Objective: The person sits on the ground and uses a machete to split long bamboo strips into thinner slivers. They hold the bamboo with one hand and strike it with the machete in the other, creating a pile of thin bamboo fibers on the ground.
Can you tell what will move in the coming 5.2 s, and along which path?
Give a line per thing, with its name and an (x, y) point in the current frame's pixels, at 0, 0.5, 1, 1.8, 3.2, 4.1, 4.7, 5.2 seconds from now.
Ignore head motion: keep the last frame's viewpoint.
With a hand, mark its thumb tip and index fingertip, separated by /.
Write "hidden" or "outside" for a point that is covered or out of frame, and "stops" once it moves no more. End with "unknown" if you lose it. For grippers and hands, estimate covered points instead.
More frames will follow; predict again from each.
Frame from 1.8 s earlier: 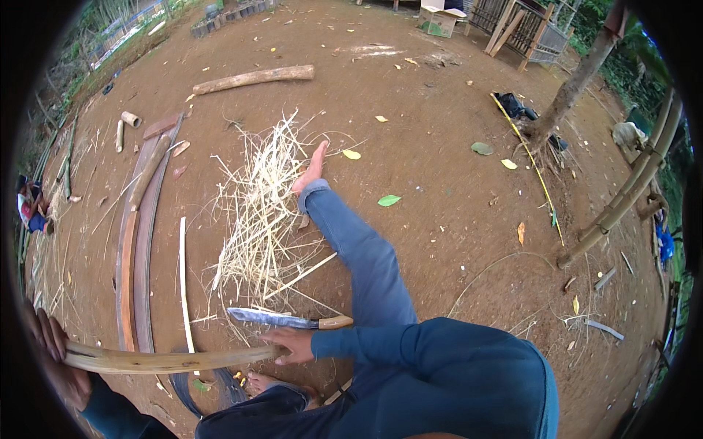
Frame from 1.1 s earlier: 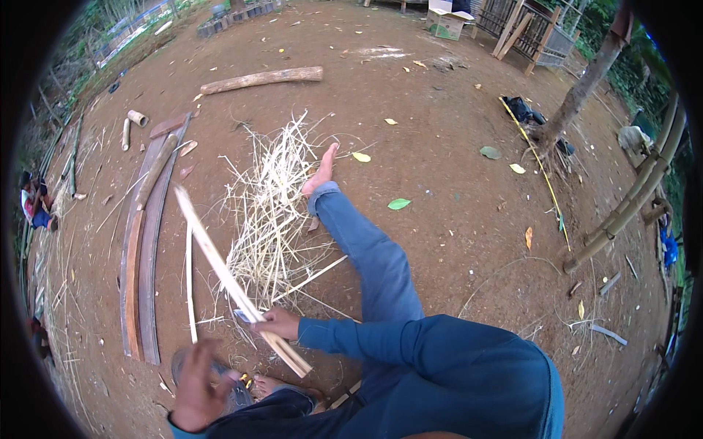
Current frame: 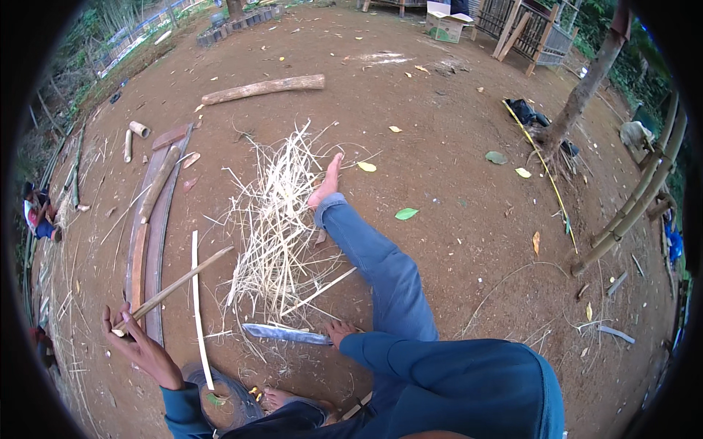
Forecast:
long flat bamboo strip: (170, 290) (153, 300) (149, 349) (179, 395) (205, 393) (206, 390) (192, 405) (198, 420)
machete with wooden handle: (302, 336) (303, 346) (324, 339) (217, 365) (264, 352) (300, 339) (297, 331) (218, 411)
left hand: (122, 317)/(108, 308) (64, 303)/(61, 293) unknown
right hand: (332, 347)/(326, 326) (310, 360)/(319, 360) (332, 358)/(342, 359) (288, 398)/(294, 387) (310, 363)/(317, 361) (331, 351)/(334, 345) (336, 343)/(341, 341) (288, 410)/(282, 403)

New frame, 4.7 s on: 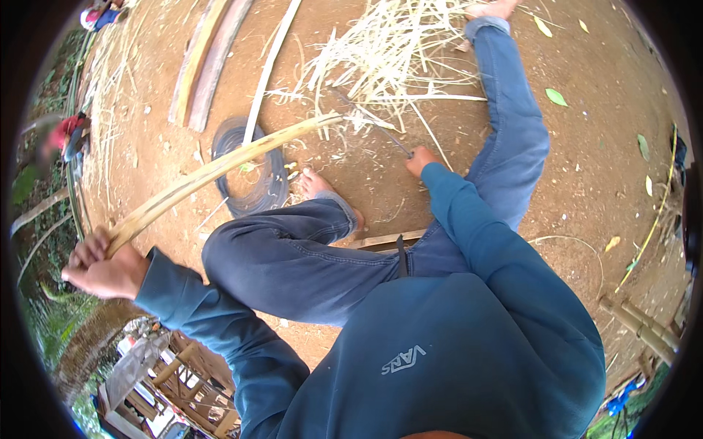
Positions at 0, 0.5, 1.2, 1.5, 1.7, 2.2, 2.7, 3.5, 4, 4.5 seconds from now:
long flat bamboo strip: (207, 173) (203, 199) (218, 184) (218, 183) (217, 183) (220, 181) (224, 179) (193, 196) (193, 140) (352, 85)
machete with wooden handle: (376, 124) (228, 185) (315, 138) (329, 133) (326, 139) (321, 141) (345, 135) (362, 138) (324, 135) (324, 135)
left hand: (65, 262)/(84, 260) (75, 317)/(95, 293) (73, 301)/(90, 286) (72, 298)/(91, 286) (74, 295)/(91, 287) (74, 295)/(92, 289) (73, 285)/(91, 284) (49, 310)/(58, 298) unknown
right hand: (408, 160)/(414, 161) (323, 212)/(320, 200) (364, 181)/(369, 179) (372, 179)/(378, 178) (372, 182)/(379, 180) (372, 183)/(376, 180) (382, 176)/(385, 174) (395, 170)/(405, 165) (359, 164)/(365, 145) (371, 124)/(371, 133)

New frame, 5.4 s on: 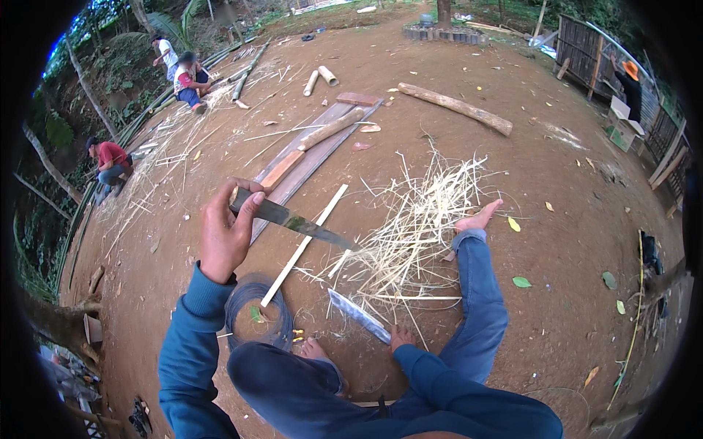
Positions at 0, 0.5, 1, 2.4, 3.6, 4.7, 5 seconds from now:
long flat bamboo strip: (292, 222) (287, 209) (275, 227) (279, 263) (278, 255) (271, 264) (277, 268)
machete with wooden handle: (368, 322) (367, 328) (386, 299) (373, 315) (292, 286) (366, 312) (284, 286)
left hand: (259, 192)/(255, 190) (241, 157)/(240, 157) (228, 178)/(230, 172) (213, 244)/(210, 234) (216, 231)/(208, 223) (200, 240)/(188, 243) (209, 252)/(197, 259)
right hand: (385, 348)/(394, 330) (372, 340)/(375, 346) (398, 354)/(408, 359) (377, 339)/(383, 342) (341, 340)/(351, 342) (374, 338)/(380, 337) (329, 347)/(333, 341)

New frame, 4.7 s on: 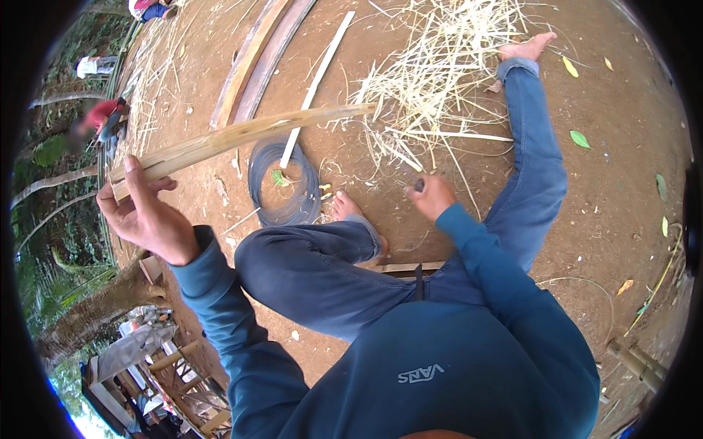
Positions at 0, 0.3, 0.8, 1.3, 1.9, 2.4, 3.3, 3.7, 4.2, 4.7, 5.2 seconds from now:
long flat bamboo strip: (236, 135) (240, 139) (239, 159) (242, 168) (248, 167) (251, 162) (256, 158) (255, 156) (225, 149) (243, 154) (247, 164)
machete with wooden handle: (393, 162) (254, 162) (252, 201) (293, 173) (342, 161) (369, 148) (384, 141) (374, 140) (396, 145) (303, 177) (291, 194)
left hand: (132, 161)/(126, 170) (140, 171)/(136, 185) (149, 192)/(134, 210) (150, 204)/(144, 219) (151, 212)/(140, 226) (152, 212)/(144, 226) (148, 211)/(139, 224) (147, 211)/(138, 223) (143, 198)/(137, 187) (152, 211)/(145, 192) (160, 223)/(147, 204)
right hand: (410, 190)/(418, 187) (348, 216)/(354, 206) (359, 228)/(365, 220) (375, 217)/(382, 212) (403, 207)/(411, 207) (412, 197)/(416, 195) (421, 185)/(425, 184) (419, 182)/(425, 181) (416, 184)/(426, 186) (380, 222)/(388, 218) (382, 230)/(388, 223)

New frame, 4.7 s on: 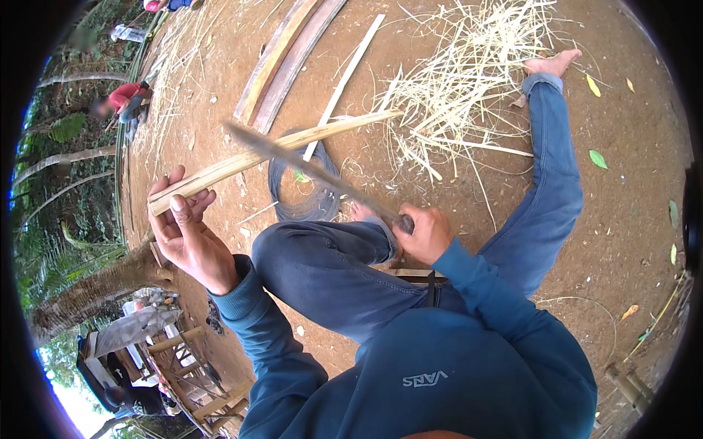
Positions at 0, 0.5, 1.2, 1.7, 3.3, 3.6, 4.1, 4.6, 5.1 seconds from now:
long flat bamboo strip: (269, 150) (273, 161) (278, 162) (283, 161) (285, 152) (288, 147) (284, 143) (276, 121) (275, 124)
machete with wooden handle: (324, 178) (311, 193) (356, 168) (349, 171) (386, 156) (398, 148) (412, 146) (424, 157) (382, 136)
left hand: (173, 198)/(167, 179) (181, 211)/(168, 191) (184, 219)/(173, 201) (181, 223)/(174, 203) (168, 211)/(168, 198) (168, 206)/(169, 192) (160, 192)/(163, 179) (149, 154)/(155, 157) (152, 151)/(157, 158)
right hand: (397, 227)/(404, 225) (398, 236)/(404, 229) (409, 224)/(414, 218) (416, 219)/(418, 213) (426, 202)/(430, 198) (431, 194)/(437, 195) (439, 190)/(442, 188) (438, 189)/(442, 189) (417, 187)/(420, 183)

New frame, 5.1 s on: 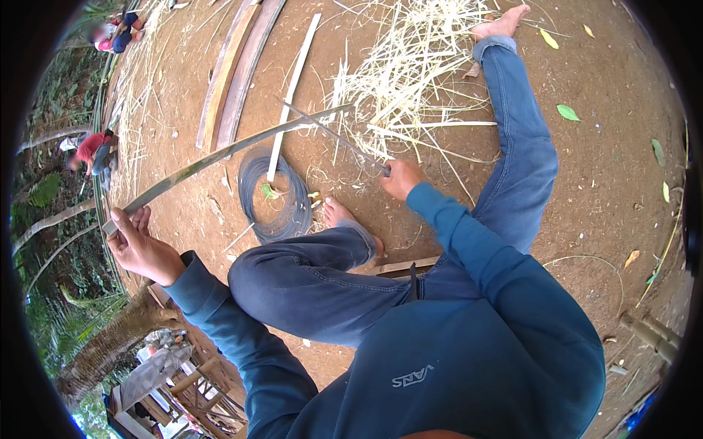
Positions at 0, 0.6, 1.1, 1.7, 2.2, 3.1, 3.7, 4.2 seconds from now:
long flat bamboo strip: (220, 155) (224, 147) (219, 167) (222, 161) (223, 172) (234, 176) (233, 184) (233, 185)
machete with wooden handle: (335, 136) (395, 139) (282, 178) (406, 140) (323, 142) (362, 159) (304, 180) (308, 181)
left hand: (113, 213)/(120, 217) (112, 208)/(115, 198) (126, 243)/(117, 223) (127, 232)/(118, 215) (132, 248)/(122, 232) (128, 263)/(129, 247) (135, 266)/(135, 258) (138, 256)/(146, 258)
right hand: (381, 180)/(384, 175) (409, 162)/(415, 163) (363, 206)/(365, 197) (417, 167)/(421, 166) (375, 185)/(379, 180) (394, 187)/(397, 182) (378, 219)/(382, 212) (384, 212)/(391, 209)

